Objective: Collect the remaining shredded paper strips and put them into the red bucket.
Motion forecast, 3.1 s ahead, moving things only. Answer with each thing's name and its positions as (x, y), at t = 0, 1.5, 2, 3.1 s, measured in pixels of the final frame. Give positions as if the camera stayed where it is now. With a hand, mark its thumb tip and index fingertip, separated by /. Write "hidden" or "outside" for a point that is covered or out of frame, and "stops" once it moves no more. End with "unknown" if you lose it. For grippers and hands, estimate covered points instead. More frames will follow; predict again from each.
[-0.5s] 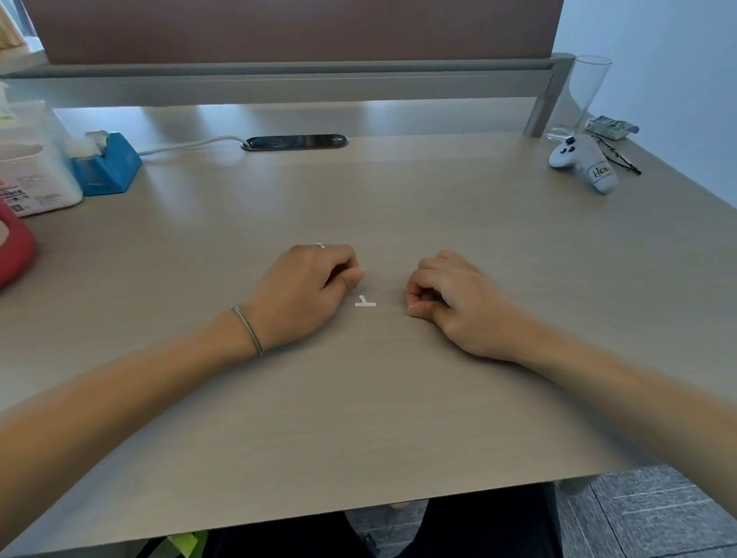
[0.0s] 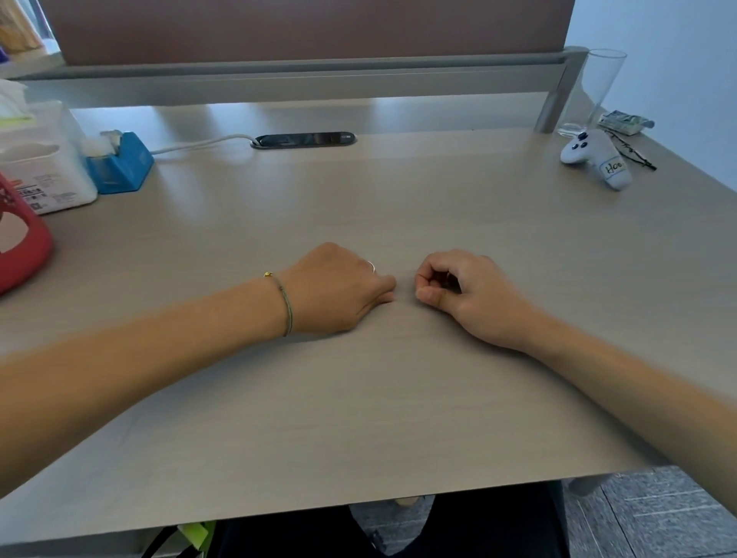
small white paper strips: hidden hidden (302, 224) outside
left hand: (394, 291)/(371, 288) (367, 284)/(345, 292) (299, 217)/(278, 237) outside
right hand: (418, 293)/(423, 295) (386, 237)/(387, 249) (343, 207)/(343, 218) outside

